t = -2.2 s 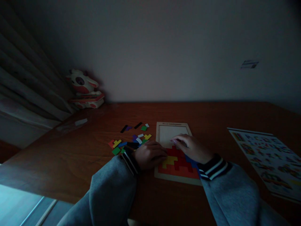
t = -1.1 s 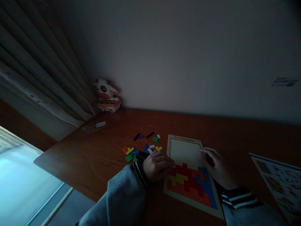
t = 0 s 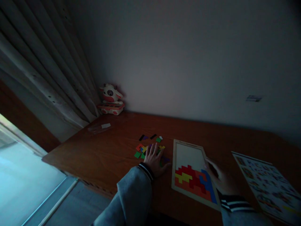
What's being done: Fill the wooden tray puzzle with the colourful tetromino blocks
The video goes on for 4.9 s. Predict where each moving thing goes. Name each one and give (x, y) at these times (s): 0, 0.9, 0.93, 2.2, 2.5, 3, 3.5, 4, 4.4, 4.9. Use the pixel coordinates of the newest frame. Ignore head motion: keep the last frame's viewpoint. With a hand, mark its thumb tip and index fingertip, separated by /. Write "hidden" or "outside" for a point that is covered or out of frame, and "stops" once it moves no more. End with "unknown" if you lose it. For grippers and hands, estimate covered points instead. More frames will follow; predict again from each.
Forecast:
black bar block: hidden hidden hidden hidden hidden hidden (148, 154) (147, 156) (148, 155) (158, 153)
black bar block: hidden hidden hidden hidden hidden hidden (148, 155) (147, 157) (147, 155) (158, 154)
green square block: (159, 139) hidden hidden hidden (156, 148) stops
left hand: (170, 165)/(164, 148) (172, 151)/(168, 141) (173, 151)/(169, 140) (156, 149)/(152, 139) (155, 156)/(155, 144) (148, 159)/(154, 154) (151, 156)/(153, 152) (151, 157)/(153, 154) (151, 156)/(153, 152) (151, 155)/(155, 151)
right hand: (207, 166)/(205, 160) (208, 163)/(204, 161) (208, 163)/(204, 161) (211, 162)/(207, 162) (206, 165)/(205, 161) (203, 161)/(199, 158) stops

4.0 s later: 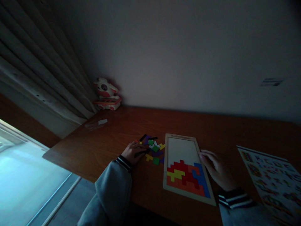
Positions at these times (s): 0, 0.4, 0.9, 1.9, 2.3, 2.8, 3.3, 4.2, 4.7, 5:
black bar block: (142, 151) (143, 150) (144, 150) (178, 147) (182, 145) (194, 140) stops
black bar block: (141, 153) (142, 151) (152, 150) (178, 147) (183, 146) (195, 140) stops
black bar block: (141, 153) (141, 152) (152, 150) (178, 147) (183, 145) (195, 139) stops
purple tetromino block: hidden hidden hidden hidden hidden hidden hidden (165, 158) (170, 163) (170, 163)
left hand: (144, 153)/(147, 150) (145, 153)/(148, 148) (145, 151)/(149, 147) (174, 148)/(175, 148) (170, 144)/(171, 146) (147, 145)/(147, 140) (144, 142)/(147, 137) (171, 159)/(173, 158) (170, 163)/(173, 162) (170, 163)/(173, 161)
right hand: (203, 158)/(200, 155) (202, 158)/(200, 155) (202, 158)/(200, 155) (176, 150)/(174, 147) (182, 148)/(180, 146) (196, 142)/(196, 143) stops

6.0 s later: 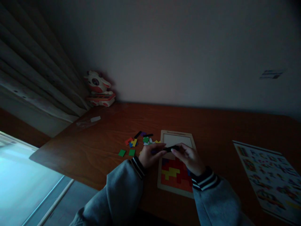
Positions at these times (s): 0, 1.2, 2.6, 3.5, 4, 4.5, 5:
black bar block: (170, 149) (167, 155) (167, 158) stops
black bar block: (171, 148) (166, 144) (169, 154) stops
black bar block: (171, 148) (163, 142) (178, 149) (165, 146) (167, 150) stops
left hand: (165, 153)/(166, 146) (161, 145)/(161, 144) (166, 154)/(167, 153) (162, 146)/(161, 145) (164, 150)/(167, 148) (165, 154)/(169, 152) (161, 160)/(170, 156)
right hand: (173, 150)/(172, 149) (174, 156)/(171, 156) (185, 150)/(182, 148) (174, 153)/(170, 149) (176, 154)/(171, 151) (175, 154)/(172, 149) (179, 154)/(172, 151)

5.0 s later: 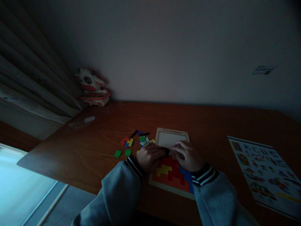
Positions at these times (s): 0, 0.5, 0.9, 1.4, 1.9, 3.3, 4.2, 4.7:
left hand: (158, 159)/(167, 154) (158, 158)/(165, 154) (157, 158)/(165, 155) (161, 161)/(166, 156) (155, 158)/(158, 147) (148, 146)/(147, 135) (141, 145)/(143, 141) (145, 161)/(147, 153)
right hand: (176, 152)/(169, 149) (177, 153)/(168, 150) (191, 153)/(185, 147) (190, 172)/(186, 158) (194, 177)/(192, 162) (186, 174)/(183, 161) stops

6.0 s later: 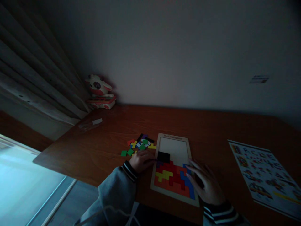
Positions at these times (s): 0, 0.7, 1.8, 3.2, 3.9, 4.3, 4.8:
purple tetromino block: (157, 160) (186, 166) (188, 167) (191, 165) (196, 166) (199, 169) hidden
green square block: (145, 142) (145, 142) (145, 142) hidden (147, 141) (149, 143) (173, 154)
green square block: (142, 148) (142, 148) hidden hidden (144, 144) (145, 146) (167, 155)
left hand: (155, 161)/(156, 159) (159, 162)/(161, 161) (157, 154)/(157, 151) (149, 143)/(148, 139) (149, 144)/(148, 139) (150, 146)/(149, 140) (170, 158)/(173, 151)
right hand: (189, 176)/(186, 167) (189, 174)/(186, 169) (190, 172)/(189, 167) (192, 169)/(192, 166) (198, 171)/(196, 167) (202, 170)/(202, 165) (188, 161)/(185, 156)

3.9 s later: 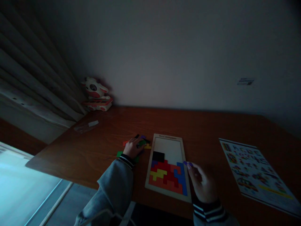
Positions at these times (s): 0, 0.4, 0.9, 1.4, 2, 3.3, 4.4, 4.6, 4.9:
green square block: (142, 142) (144, 144) (166, 152) (176, 153) (170, 160) stops
green square block: (139, 145) (141, 147) (161, 154) (163, 151) (162, 152) (172, 157) (192, 160) stops
purple tetromino block: hidden hidden (138, 151) (138, 151) (138, 151) (138, 151) (141, 151) (142, 151) (168, 154)
left hand: (144, 145)/(143, 140) (145, 146)/(144, 141) (164, 157)/(166, 150) (167, 154)/(168, 151) (165, 154)/(167, 151) (171, 166)/(172, 156) (142, 156)/(145, 152) (143, 153)/(146, 148) (172, 154)/(173, 153)
right hand: (190, 168)/(188, 165) (193, 168)/(194, 163) (181, 159)/(178, 155) (178, 153)/(177, 150) (173, 161)/(173, 159) (177, 162)/(174, 160) (196, 165)/(196, 161) stops

